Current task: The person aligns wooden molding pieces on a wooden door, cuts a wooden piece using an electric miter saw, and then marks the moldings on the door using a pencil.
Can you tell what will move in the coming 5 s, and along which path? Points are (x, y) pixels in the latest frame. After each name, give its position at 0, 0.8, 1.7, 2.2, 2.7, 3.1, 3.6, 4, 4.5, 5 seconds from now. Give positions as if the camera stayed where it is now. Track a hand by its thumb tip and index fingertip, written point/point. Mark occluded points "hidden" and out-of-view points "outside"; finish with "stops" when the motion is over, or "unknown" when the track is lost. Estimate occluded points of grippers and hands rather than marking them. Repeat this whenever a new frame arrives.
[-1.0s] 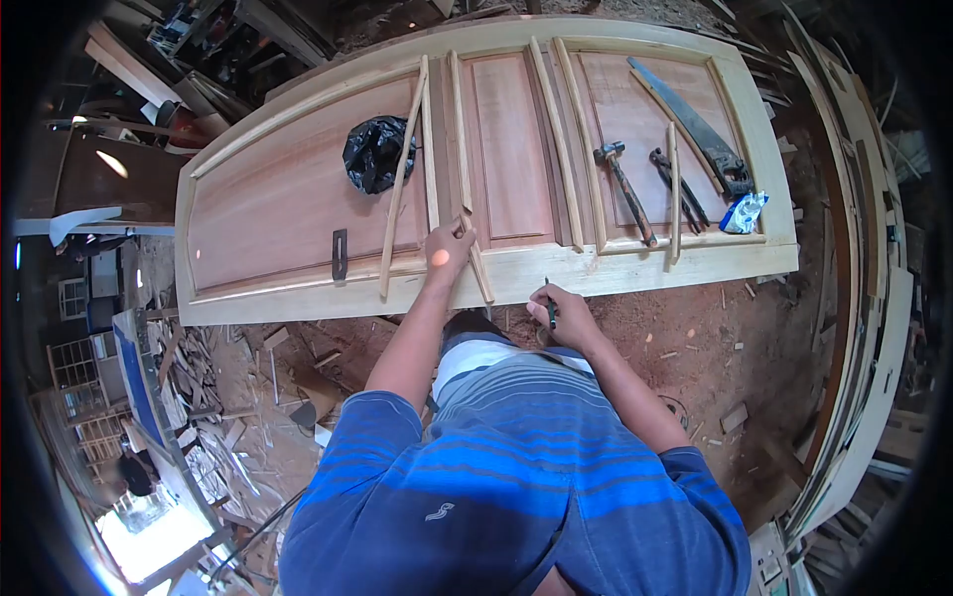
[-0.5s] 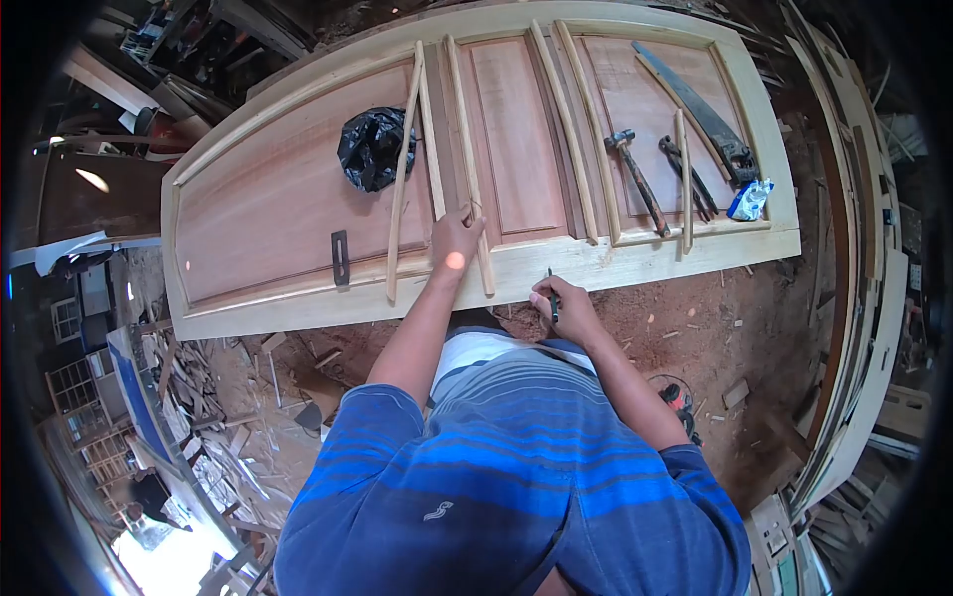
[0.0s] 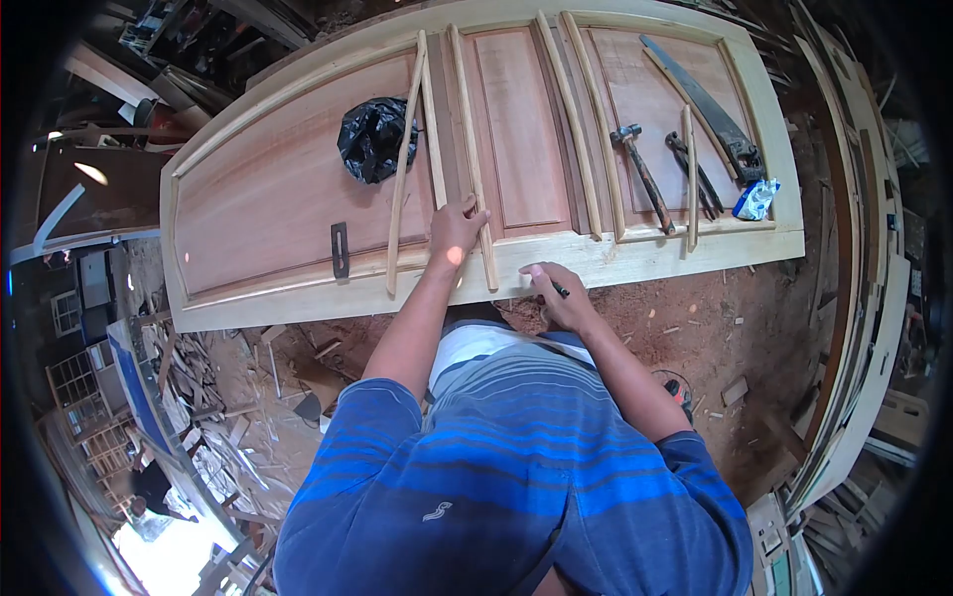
short wooden molding piece: (487, 249) (486, 245) (485, 245) (486, 247) (482, 245) (506, 224) (605, 265) (652, 300) (660, 301) (653, 287)
green pencil: (555, 286) (518, 274) (514, 279) (511, 280) (511, 276) (545, 271) (698, 346) (725, 379) stops
left hand: (488, 214)/(470, 197) (488, 214)/(473, 201) (488, 213)/(471, 201) (488, 210)/(474, 203) (484, 212)/(471, 207) (481, 201)/(474, 195) (579, 222)/(570, 197) (627, 263)/(615, 214) (638, 263)/(624, 218) (638, 235)/(615, 197)
right hand: (530, 275)/(529, 272) (503, 263)/(501, 257) (499, 269)/(497, 260) (496, 272)/(496, 264) (496, 272)/(503, 262) (526, 266)/(535, 257) (673, 327)/(652, 299) (703, 362)/(693, 341) (709, 362)/(698, 343) (712, 359)/(695, 342)

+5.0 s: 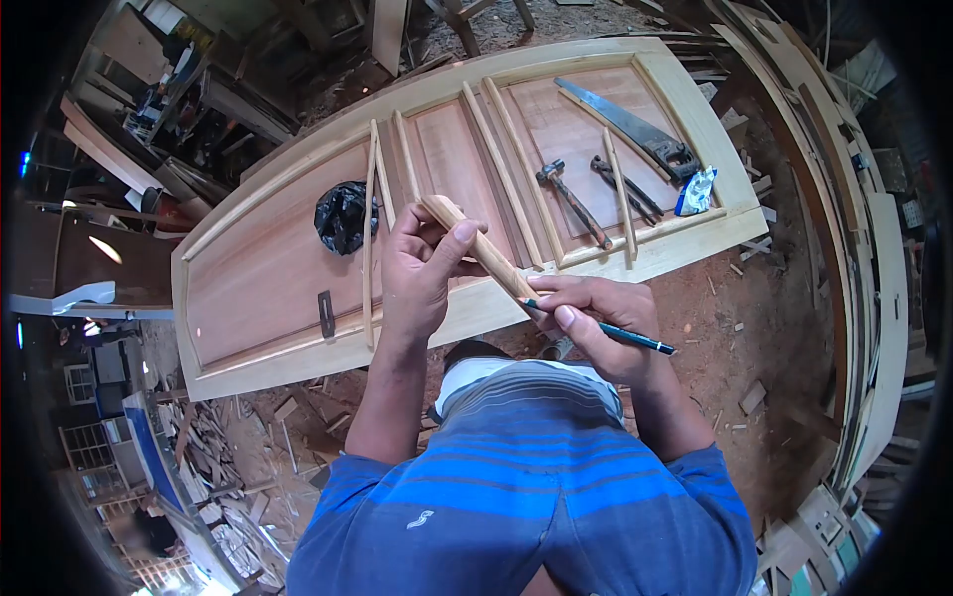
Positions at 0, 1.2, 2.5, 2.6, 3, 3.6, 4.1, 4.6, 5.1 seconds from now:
short wooden molding piece: (488, 258) (493, 263) (525, 273) (531, 273) (561, 272) (550, 284) (624, 383) (675, 543) (677, 575)
green pencil: (599, 326) (636, 342) (643, 343) (645, 344) (667, 352) (626, 409) (624, 503) outside outside
left hand: (463, 222)/(455, 205) (456, 228)/(447, 233) (478, 239)/(469, 243) (481, 238)/(475, 241) (517, 232)/(506, 232) (522, 240)/(522, 223) (613, 332)/(646, 303) (676, 517)/(708, 500) (683, 559)/(709, 543)
right hand: (568, 307)/(549, 297) (591, 314)/(572, 294) (592, 321)/(592, 304) (596, 325)/(596, 305) (624, 328)/(623, 307) (597, 364)/(601, 346) (613, 452)/(643, 443) (646, 577)/(667, 580) outside

